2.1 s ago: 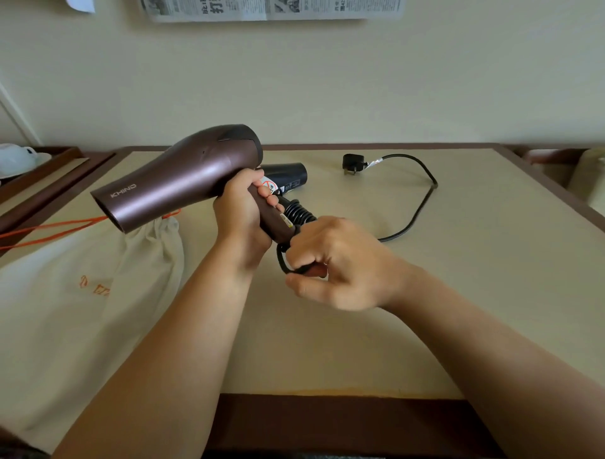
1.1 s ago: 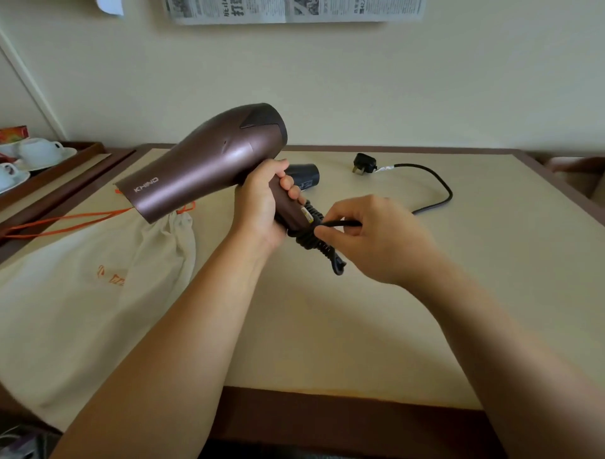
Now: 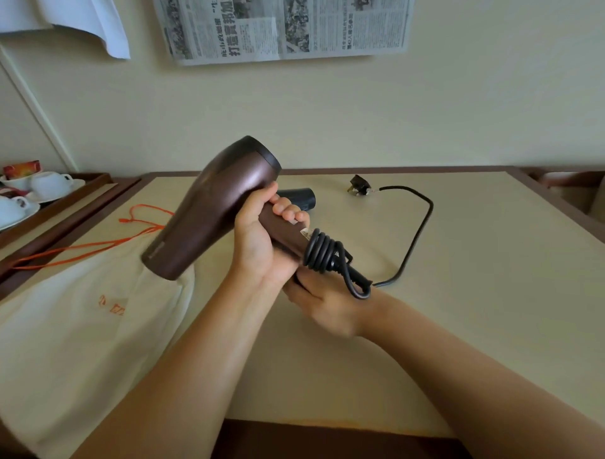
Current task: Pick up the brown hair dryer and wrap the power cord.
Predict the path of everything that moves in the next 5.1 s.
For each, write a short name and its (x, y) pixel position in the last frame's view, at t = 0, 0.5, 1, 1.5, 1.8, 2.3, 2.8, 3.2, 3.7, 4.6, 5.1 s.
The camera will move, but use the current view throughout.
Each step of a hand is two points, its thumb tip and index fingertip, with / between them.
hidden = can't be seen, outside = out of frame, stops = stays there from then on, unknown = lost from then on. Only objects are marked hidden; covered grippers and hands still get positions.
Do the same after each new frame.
brown hair dryer with cord: (225, 194) (235, 183) (236, 192) (220, 190) (237, 180) (233, 184) (228, 184) (246, 176) (264, 141) (382, 146) (389, 179)
left hand: (281, 186)/(274, 206) (294, 198)/(286, 211) (285, 188)/(277, 206) (287, 188)/(283, 212) (299, 189)/(291, 214) (287, 163)/(300, 201) (294, 176)/(299, 209) (299, 177)/(304, 215) (341, 122)/(373, 161) (357, 259)/(365, 256) (387, 255)/(393, 254)
right hand: (293, 282)/(291, 303) (304, 266)/(336, 291) (312, 258)/(323, 268) (293, 275)/(302, 304) (321, 242)/(354, 243) (296, 289)/(304, 306) (317, 245)/(340, 235) (318, 238)/(306, 203) (345, 198)/(375, 209) (469, 190)/(503, 176) (460, 216)/(494, 217)

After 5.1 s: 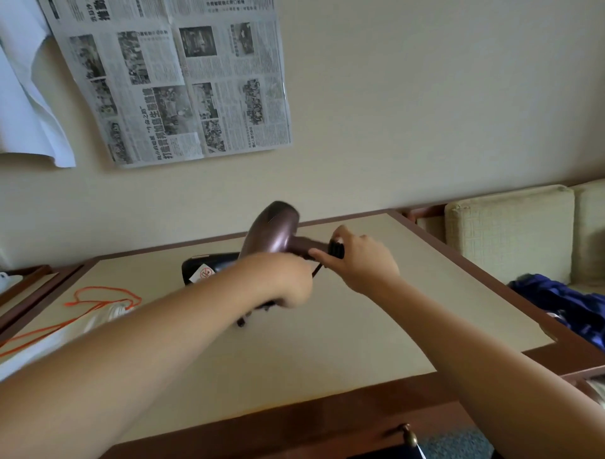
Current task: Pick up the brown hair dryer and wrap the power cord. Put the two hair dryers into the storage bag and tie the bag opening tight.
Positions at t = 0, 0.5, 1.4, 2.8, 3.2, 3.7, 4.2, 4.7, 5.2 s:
brown hair dryer with cord: (272, 233) (244, 217) (258, 286) (294, 214) (299, 223) (319, 253) (307, 261) (302, 263) (302, 263)
white drawstring bag: (61, 339) (61, 339) (61, 339) (61, 339) (61, 339) (61, 339) (61, 339) (26, 386) outside
left hand: (280, 281)/(291, 281) (286, 246)/(287, 241) (325, 262)/(305, 258) (342, 290)/(329, 278) (353, 272)/(349, 274) (339, 299)/(329, 296) (295, 296)/(290, 303) (138, 316)/(137, 335) (137, 339)/(132, 350)
right hand: (311, 248)/(338, 246) (297, 244)/(328, 219) (314, 290)/(331, 268) (336, 246)/(347, 243) (340, 259)/(352, 237) (340, 275)/(361, 280) (324, 283)/(347, 286) (232, 311)/(240, 294) (139, 333)/(146, 327)

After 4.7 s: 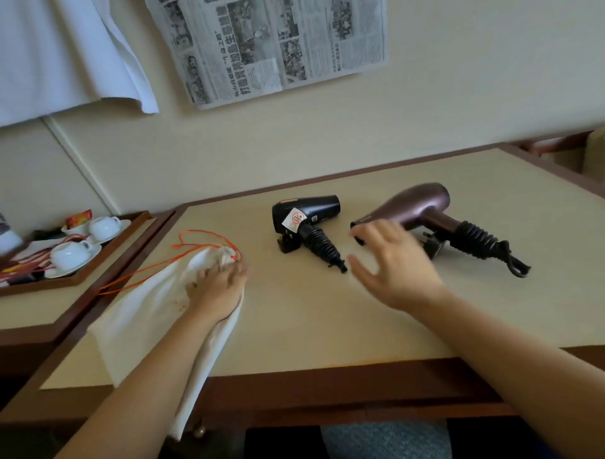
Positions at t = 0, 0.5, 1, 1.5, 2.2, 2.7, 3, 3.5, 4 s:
white drawstring bag: (170, 317) (151, 319) (174, 320) (211, 336) (187, 290) (182, 296) (137, 215) (193, 280) (186, 280)
left hand: (244, 258)/(242, 276) (247, 281)/(243, 290) (243, 306)/(215, 295) (233, 297)/(200, 292) (130, 225)/(135, 225) (114, 255)/(120, 253) (37, 227)/(34, 227) (199, 321)/(193, 301) (188, 269)/(174, 284)
right hand: (347, 257)/(351, 238) (249, 275)/(252, 269) (245, 299)/(244, 273) (255, 287)/(251, 262) (274, 285)/(268, 254) (255, 219)/(254, 223) (238, 171)/(217, 154) (281, 259)/(288, 229) (278, 237)/(286, 226)

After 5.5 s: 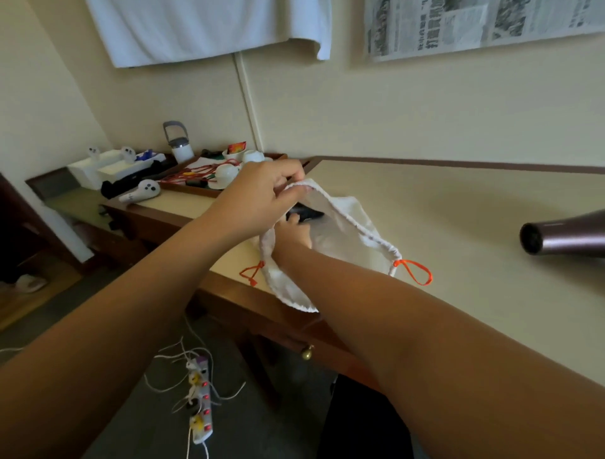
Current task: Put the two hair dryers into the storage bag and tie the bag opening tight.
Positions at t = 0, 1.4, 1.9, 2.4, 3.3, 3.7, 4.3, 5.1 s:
brown hair dryer with cord: (579, 235) outside (436, 232) (422, 205) (411, 222) hidden hidden hidden
black hair dryer: (302, 212) hidden (362, 250) hidden hidden hidden hidden hidden
white drawstring bag: (336, 241) (372, 255) (332, 234) (339, 232) (357, 259) (378, 241) (377, 226) (382, 232)
left hand: (307, 184)/(302, 195) (423, 193)/(402, 206) (392, 159)/(371, 173) (401, 182)/(372, 188) (404, 190)/(394, 193) (459, 162)/(444, 172) (395, 230)/(386, 228) (384, 320)/(380, 326)
right hand: (272, 242)/(273, 220) outside (409, 286)/(414, 284) (367, 237)/(397, 250) (386, 239)/(392, 219) (392, 227)/(395, 229) (428, 238)/(437, 241) (530, 224)/(514, 241)

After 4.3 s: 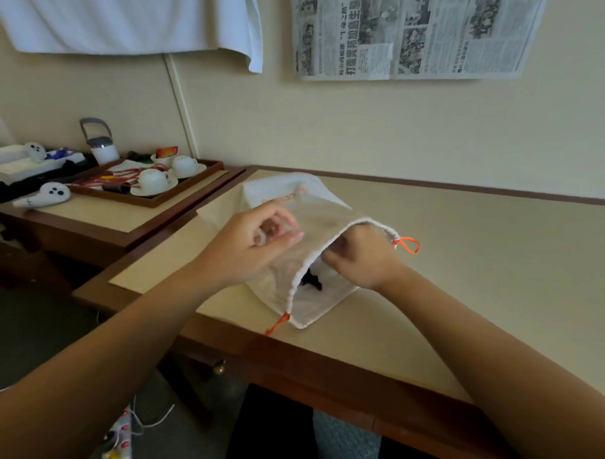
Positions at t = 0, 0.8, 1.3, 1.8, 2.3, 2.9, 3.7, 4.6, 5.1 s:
white drawstring bag: (288, 237) (293, 242) (296, 224) (300, 196) (384, 186) (434, 205) (428, 208) (420, 246) (450, 292)
left hand: (295, 241)/(290, 239) (286, 328)/(285, 334) (250, 235)/(246, 246) (262, 94)/(257, 92) (321, 8)/(322, 8) (334, 130)/(305, 127) (300, 151)/(289, 149) (346, 242)/(339, 239) (454, 260)/(436, 235)
right hand: (333, 247)/(341, 250) (419, 235)/(407, 249) (438, 217)/(435, 195) (505, 70)/(511, 64) outside outside outside (544, 264)/(530, 275) (557, 241)/(575, 243)

